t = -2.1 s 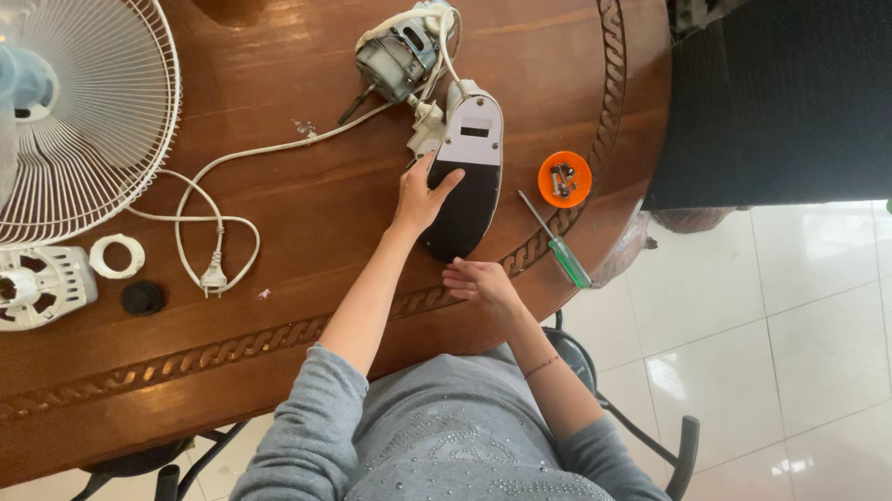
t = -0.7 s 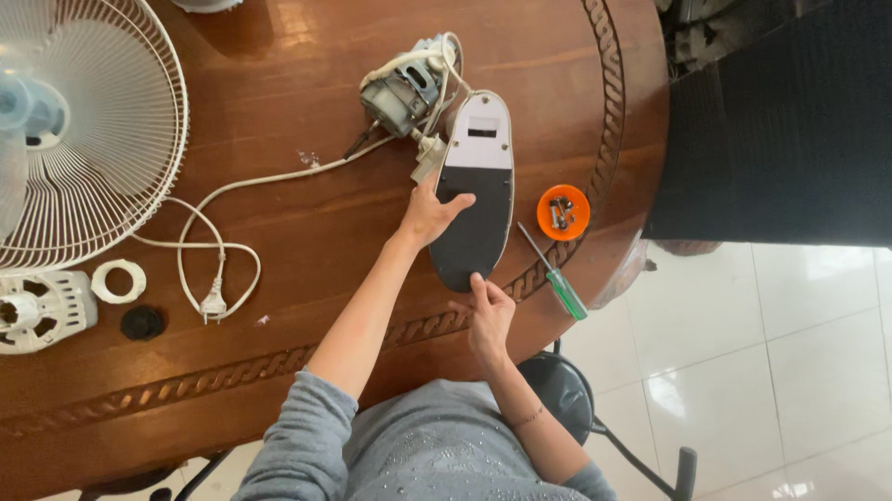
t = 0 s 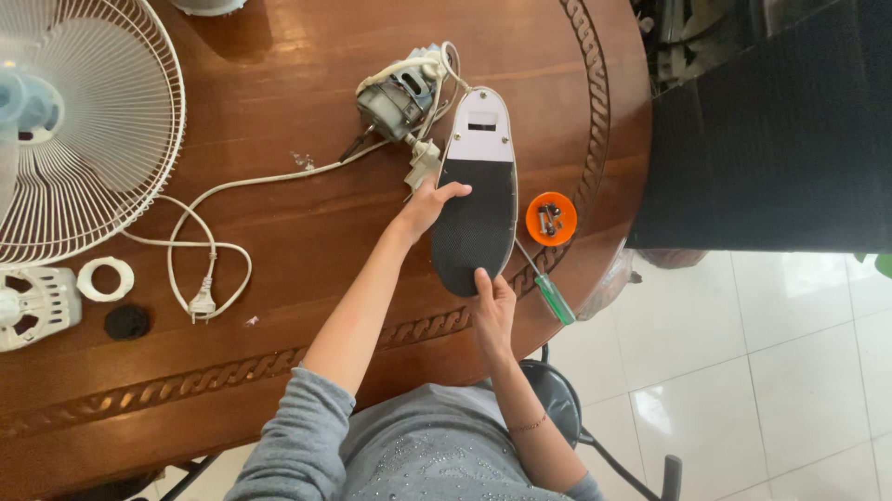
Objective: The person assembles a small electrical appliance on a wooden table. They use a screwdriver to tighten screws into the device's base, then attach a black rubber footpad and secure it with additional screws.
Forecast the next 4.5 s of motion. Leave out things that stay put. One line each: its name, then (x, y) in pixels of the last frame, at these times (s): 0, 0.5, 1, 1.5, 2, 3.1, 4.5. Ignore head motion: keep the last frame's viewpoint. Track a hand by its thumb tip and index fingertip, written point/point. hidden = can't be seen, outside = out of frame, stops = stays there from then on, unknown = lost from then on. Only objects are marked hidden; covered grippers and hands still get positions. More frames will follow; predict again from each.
white fan base with black underside: (475, 191) (484, 190) (483, 194) (496, 188) (476, 197) (478, 214) (469, 222)
left hand: (465, 187)/(460, 159) (437, 167)/(478, 171) (424, 165)/(484, 158) (443, 165)/(497, 167) (471, 212)/(469, 189) (469, 230)/(470, 212) (449, 289)/(435, 250)
right hand: (480, 270)/(467, 263) (520, 254)/(503, 248) (533, 250)/(526, 228) (538, 250)/(550, 224) (512, 263)/(509, 232) (496, 290)/(504, 245) (481, 259)/(485, 236)

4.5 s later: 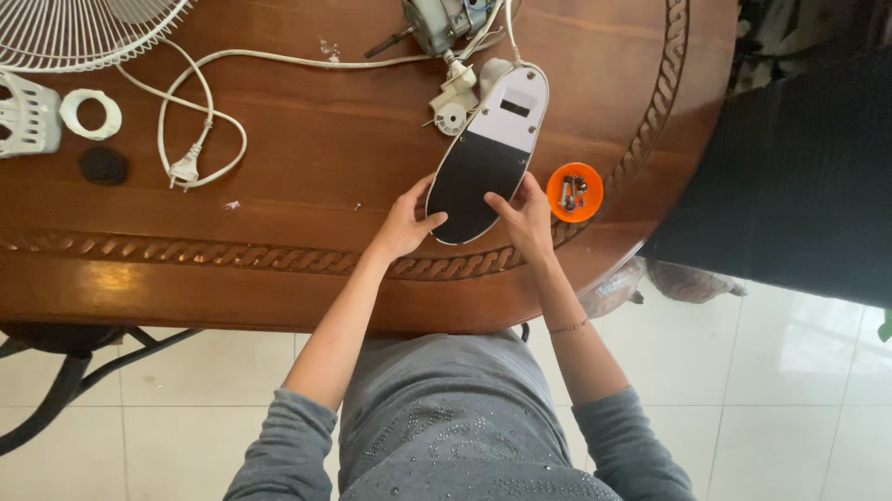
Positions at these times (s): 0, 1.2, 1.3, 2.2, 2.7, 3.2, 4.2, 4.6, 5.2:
green-handled screwdriver: (558, 256) (558, 256) (558, 256) hidden hidden (548, 247) (551, 217) (536, 204) (546, 199)
left hand: (445, 218)/(443, 172) (500, 166)/(473, 124) (500, 167)/(470, 124) (497, 167)/(456, 118) (521, 170)/(521, 156) (519, 169)/(518, 158) (516, 163)/(523, 150) (511, 165)/(520, 151) (514, 159)/(510, 150)
right hand: (488, 196)/(500, 174) (594, 183)/(596, 176) (593, 182)/(597, 178) (532, 168)/(530, 166) (528, 164)/(526, 162) (544, 269)/(560, 251) (549, 252)/(564, 228) (535, 231)/(556, 217) (539, 229)/(565, 236)

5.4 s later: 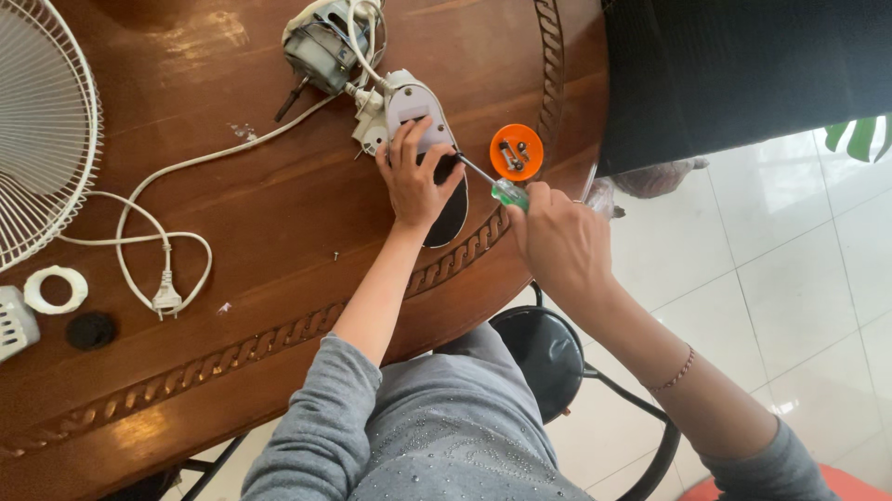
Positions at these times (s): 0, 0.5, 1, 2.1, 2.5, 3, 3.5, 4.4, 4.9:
left hand: (461, 162)/(448, 154) (458, 163)/(452, 155) (458, 161)/(453, 152) (469, 160)/(461, 143) stops
right hand: (511, 210)/(536, 206) (520, 207)/(541, 200) (512, 207)/(535, 198) (516, 197)/(540, 186) (516, 204)/(552, 192) (513, 212)/(542, 195) (514, 211)/(553, 191) (524, 200)/(547, 196) (511, 214)/(540, 174)

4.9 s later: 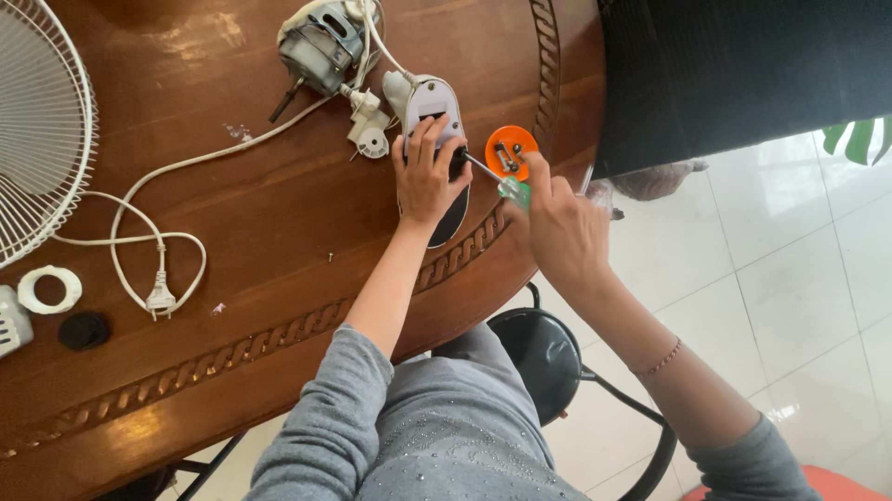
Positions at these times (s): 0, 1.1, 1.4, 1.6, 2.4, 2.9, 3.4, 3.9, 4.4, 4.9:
left hand: (464, 160)/(459, 143) (466, 161)/(462, 142) (466, 162)/(460, 142) (464, 161)/(459, 144) (465, 163)/(461, 144) (466, 163)/(461, 144) (465, 163)/(462, 145) (476, 181)/(417, 135) (479, 182)/(404, 151) (480, 183)/(409, 154)
right hand: (508, 216)/(537, 176) (508, 208)/(540, 196) (515, 207)/(539, 202) (513, 217)/(535, 186) (511, 210)/(527, 192) (515, 198)/(532, 183) (515, 202)/(531, 192) (509, 200)/(535, 193) (527, 209)/(543, 199) (532, 203)/(549, 196)

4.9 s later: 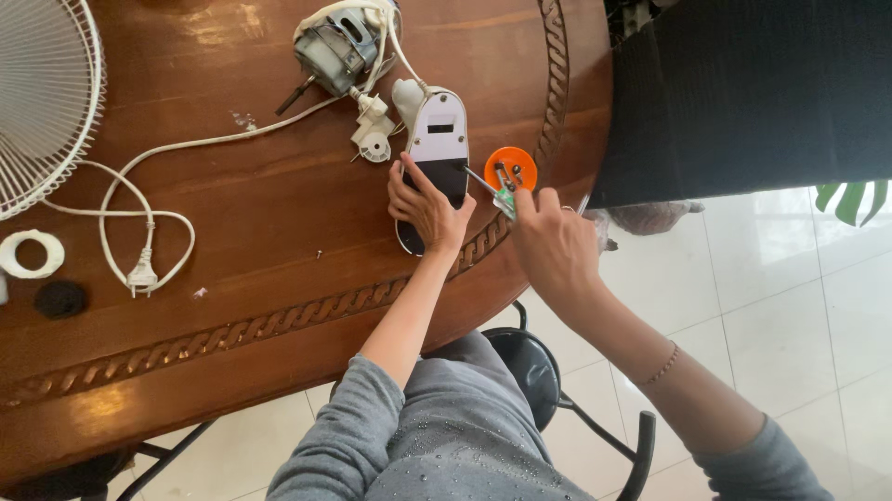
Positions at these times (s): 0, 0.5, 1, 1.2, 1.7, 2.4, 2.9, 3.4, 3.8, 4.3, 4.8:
white fan base with black underside: (436, 170) (434, 168) (439, 168) (441, 169) (437, 165) (442, 166) (439, 166) (444, 158) (442, 158) (459, 157) (396, 154)
green-handled screwdriver: (499, 196) (503, 194) (512, 196) (506, 196) (511, 194) (513, 199) (514, 196) (581, 187) (538, 146) (550, 136) (469, 147)
small black rubber footpad with screw: (461, 166) (458, 165) (461, 165) (463, 166) (459, 163) (465, 162) (458, 164) (446, 157) stops
small black rubber footpad with screw: hidden hidden hidden hidden hidden hidden hidden hidden hidden (526, 164) (431, 175)
left hand: (468, 194)/(399, 156) (467, 192)/(397, 156) (468, 193)/(399, 157) (468, 190)/(401, 155) (465, 190)/(400, 153) (471, 191)/(405, 154) (468, 191)/(399, 155) (472, 187)/(393, 152) (409, 179)/(381, 154) (426, 181)/(413, 158) (407, 173)/(408, 162)
right hand: (513, 218)/(529, 213) (536, 217)/(538, 211) (522, 211)/(545, 202) (531, 216)/(534, 208) (526, 202)/(540, 200) (518, 213)/(541, 201) (529, 197)/(541, 205) (577, 217)/(583, 203) (528, 165)/(542, 151) (528, 159)/(542, 148) (436, 176)/(453, 163)

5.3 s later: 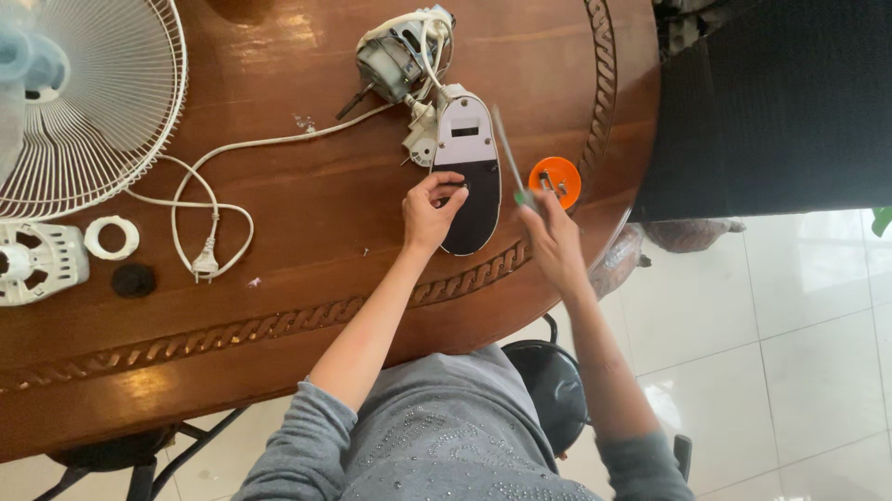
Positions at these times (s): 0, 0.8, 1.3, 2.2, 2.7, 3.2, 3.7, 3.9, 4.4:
white fan base with black underside: (466, 171) (466, 171) (466, 171) (466, 171) (466, 171) (466, 171) (466, 171) (466, 171) (580, 161)
green-handled screwdriver: (521, 192) (533, 235) (520, 235) (511, 232) (519, 237) (526, 244) (541, 253) (557, 252) (605, 219)
small black rubber footpad with screw: (463, 185) (467, 183) (464, 180) (456, 176) (465, 176) (474, 179) (492, 181) (501, 179) hidden
left hand: (464, 192)/(459, 181) (469, 190)/(463, 180) (461, 185)/(459, 179) (455, 182)/(452, 174) (463, 180)/(461, 172) (471, 184)/(469, 175) (491, 183)/(486, 179) (496, 179)/(493, 177) (591, 220)/(580, 214)
right hand: (522, 209)/(526, 197) (538, 249)/(547, 235) (524, 248)/(535, 235) (514, 245)/(523, 233) (523, 249)/(533, 238) (530, 258)/(538, 246) (549, 268)/(556, 254) (570, 267)/(575, 256) (587, 229)/(587, 223)

